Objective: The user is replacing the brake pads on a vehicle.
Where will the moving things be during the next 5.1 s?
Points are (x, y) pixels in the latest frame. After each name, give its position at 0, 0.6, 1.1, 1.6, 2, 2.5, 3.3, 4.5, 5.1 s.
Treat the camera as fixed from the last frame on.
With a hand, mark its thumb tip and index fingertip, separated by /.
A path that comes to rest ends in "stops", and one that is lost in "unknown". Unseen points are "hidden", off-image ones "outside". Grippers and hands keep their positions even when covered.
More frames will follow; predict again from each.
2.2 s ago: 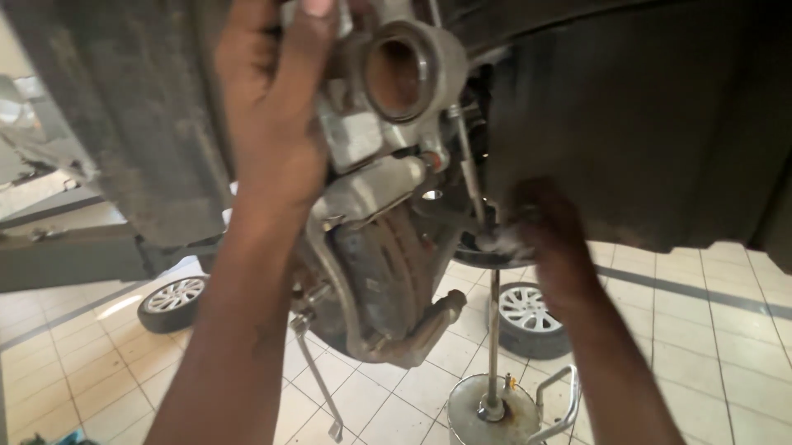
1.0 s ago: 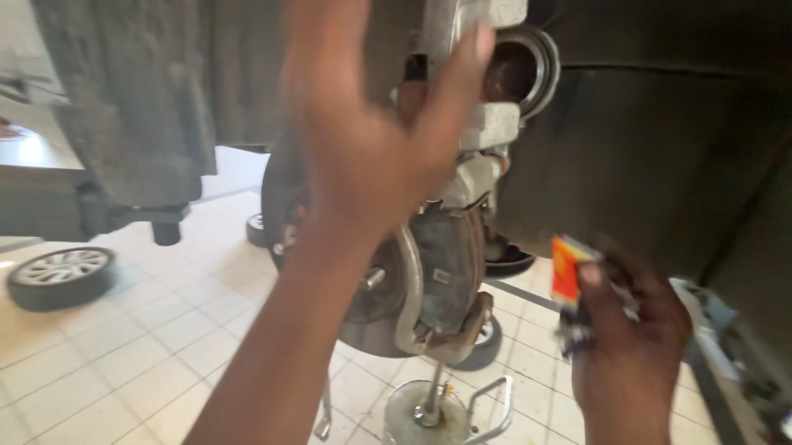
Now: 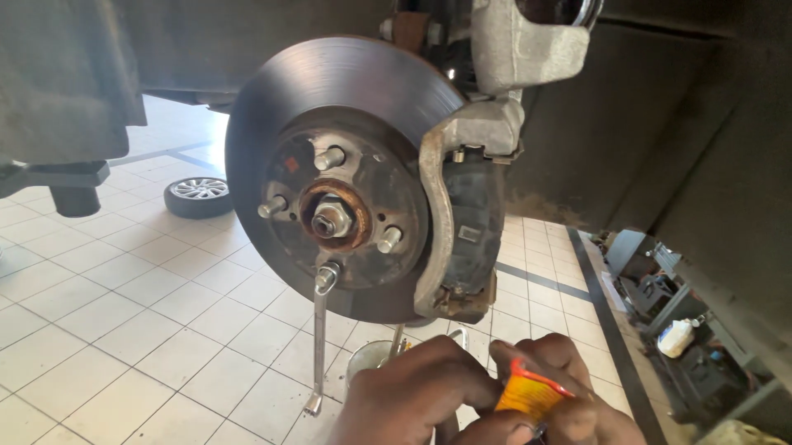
orange and yellow grease sachet: (530, 391) (536, 388) (539, 228) (502, 226) (499, 222) (486, 217) (496, 214) (532, 278) (508, 302)
white and purple cotton rag: hidden hidden (584, 302) (573, 279) (560, 276) (531, 268) (555, 270) (614, 325) (566, 354)
left hand: (520, 430)/(490, 415) (530, 422)/(504, 421) (371, 87)/(345, 74) (330, 110)/(345, 51) (335, 102)/(343, 55) (348, 99)/(358, 40) (361, 98)/(362, 49) (356, 107)/(356, 50) (380, 121)/(368, 72)
right hand: (561, 410)/(514, 365) (553, 398)/(510, 370) (538, 250)/(545, 223) (519, 237)/(526, 228) (515, 232)/(523, 223) (500, 233)/(511, 223) (511, 226)/(521, 216) (530, 283)/(536, 256) (525, 321)/(524, 299)

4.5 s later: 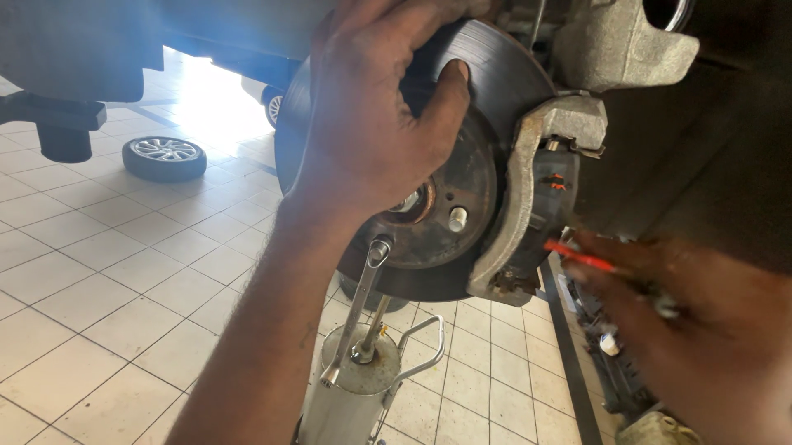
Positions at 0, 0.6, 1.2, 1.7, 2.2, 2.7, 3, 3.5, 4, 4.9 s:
silver brake caliper: (621, 44) (621, 44) (621, 44) (621, 44) (621, 44) outside outside (654, 59) (569, 189) (561, 201)
orange and yellow grease sachet: (582, 258) (545, 283) (576, 283) (592, 211) (615, 214) (484, 214) hidden hidden hidden hidden
white and purple cotton rag: (662, 304) (600, 333) (636, 349) (643, 261) (666, 271) hidden hidden hidden hidden hidden
left hand: (451, 69)/(475, 9) (466, 88)/(470, 36) (464, 77)/(462, 20) (449, 78)/(458, 28) (463, 62)/(464, 18) outside outside outside (678, 75)/(589, 107) (661, 107)/(611, 98)
right hand: (579, 263)/(589, 238) (559, 302)/(563, 280) (586, 296)/(594, 270) (584, 215)/(599, 204) (607, 215)/(628, 196) (480, 218)/(488, 204) (437, 238)/(441, 228) (735, 97)/(696, 91) (594, 175)/(672, 165) (640, 172)/(624, 169)

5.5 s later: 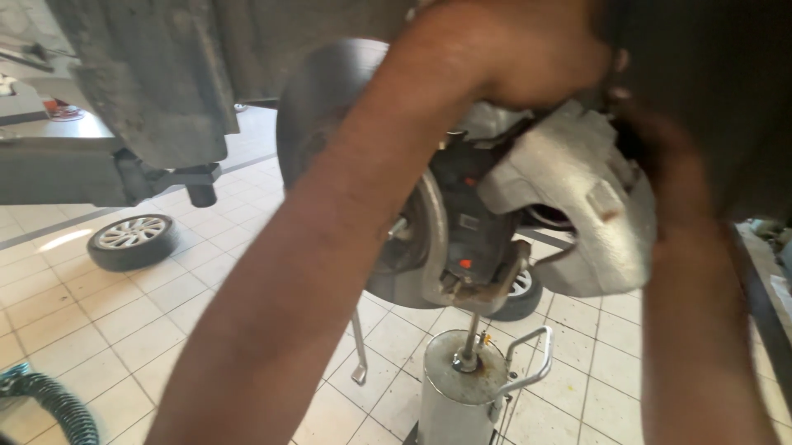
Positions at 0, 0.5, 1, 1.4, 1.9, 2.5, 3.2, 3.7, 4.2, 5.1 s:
silver brake caliper: (579, 201) (551, 219) (486, 202) (458, 199) (463, 199) (468, 207) (473, 214) (478, 215) (466, 222) (482, 214)
white and purple cotton rag: hidden hidden hidden (528, 286) hidden hidden (528, 296) (519, 299) (512, 302) (540, 276)
left hand: (621, 57)/(587, 56) (635, 52)/(608, 47) (618, 54)/(581, 35) (612, 79)/(561, 53) (573, 40)/(561, 41) (607, 36)/(570, 29) (621, 35)/(598, 39) (615, 53)/(591, 42) (611, 66)/(552, 57) (619, 65)/(595, 44)
right hand: (632, 109)/(603, 116) (623, 124)/(576, 130) (612, 157)/(524, 136) (540, 218)/(496, 234) (575, 95)/(512, 77) (572, 174)/(513, 164) (527, 250)/(499, 240) (445, 271)/(447, 232) (507, 262)/(503, 240) (526, 228)/(511, 237)

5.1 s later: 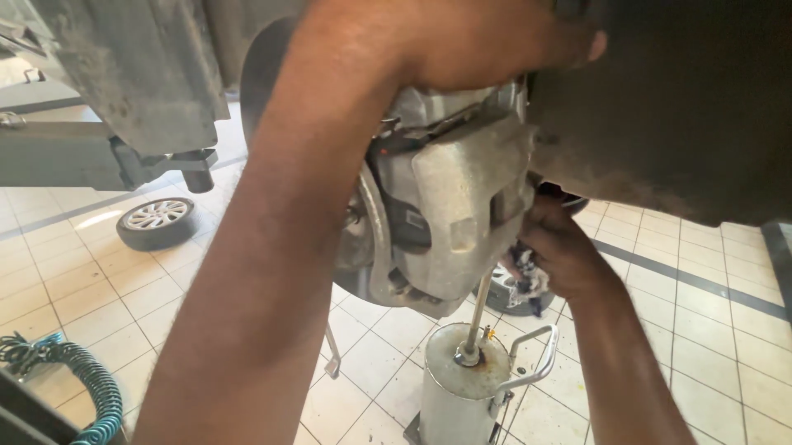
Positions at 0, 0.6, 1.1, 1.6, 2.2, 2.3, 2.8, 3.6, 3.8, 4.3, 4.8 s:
silver brake caliper: (460, 210) (465, 209) (461, 210) (461, 192) (454, 217) (455, 220) (459, 210) (454, 230) stops
white and purple cotton rag: (527, 277) (541, 293) (533, 300) (546, 286) (539, 287) (545, 291) (532, 275) (527, 282) (534, 293) (523, 309) (538, 311)
left hand: (594, 43)/(574, 21) (592, 47)/(571, 25) (586, 47)/(564, 33) (612, 61)/(577, 38) (387, 276)/(491, 184) (392, 276)/(501, 190) (407, 267)/(466, 166) (516, 143)/(507, 82) (601, 174)/(585, 117) (583, 193)/(569, 144) (603, 193)/(572, 160)
right hand: (512, 226)/(498, 234) (519, 239)/(486, 237) (514, 229)/(490, 240) (520, 231)/(491, 226) (511, 227)/(481, 217) (512, 231)/(479, 221) (504, 213)/(478, 218) (495, 211)/(474, 220) (512, 229)/(481, 229) (503, 240)/(478, 236) (523, 245)/(483, 233)

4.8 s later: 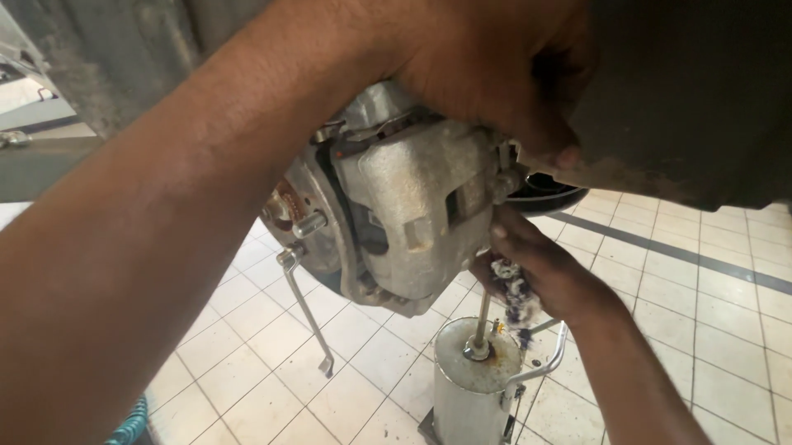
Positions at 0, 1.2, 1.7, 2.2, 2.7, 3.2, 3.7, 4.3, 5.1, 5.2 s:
white and purple cotton rag: (517, 297) (517, 300) (522, 299) hidden hidden hidden hidden hidden (455, 347) (454, 346)
steel ring wrench: (307, 313) (307, 313) (307, 313) (304, 321) (376, 381) (508, 289) (491, 282) (508, 273) (495, 272) (500, 276)
left hand: (557, 169)/(527, 138) (581, 166)/(538, 137) unknown
right hand: (498, 230)/(462, 221) (492, 233)/(467, 244) (502, 233)/(473, 229) (314, 363)/(323, 314) (430, 402)/(399, 412) (483, 302)/(478, 293) (474, 296)/(472, 272) (491, 284)/(492, 282) (485, 285)/(448, 294) (488, 289)/(457, 306)

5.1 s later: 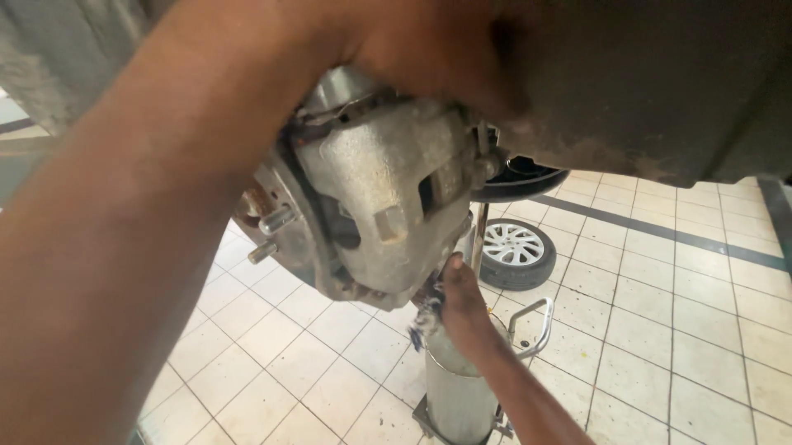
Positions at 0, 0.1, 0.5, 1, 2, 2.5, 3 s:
white and purple cotton rag: (427, 321) (427, 320) (477, 340) (467, 335) (449, 327) hidden hidden
steel ring wrench: (457, 242) (461, 245) (483, 258) (483, 256) (482, 254) hidden hidden
left hand: (501, 124)/(489, 94) (495, 127)/(487, 92) (504, 135)/(502, 92) (525, 118)/(493, 93) (532, 155)/(519, 101) (521, 98)/(509, 61) (507, 87)/(513, 14)
right hand: (454, 257)/(420, 269) (458, 262)/(429, 281) (485, 264)/(478, 300) (433, 259)/(426, 250) (483, 256)/(450, 264) (439, 206)/(456, 175) (462, 202)/(446, 180)

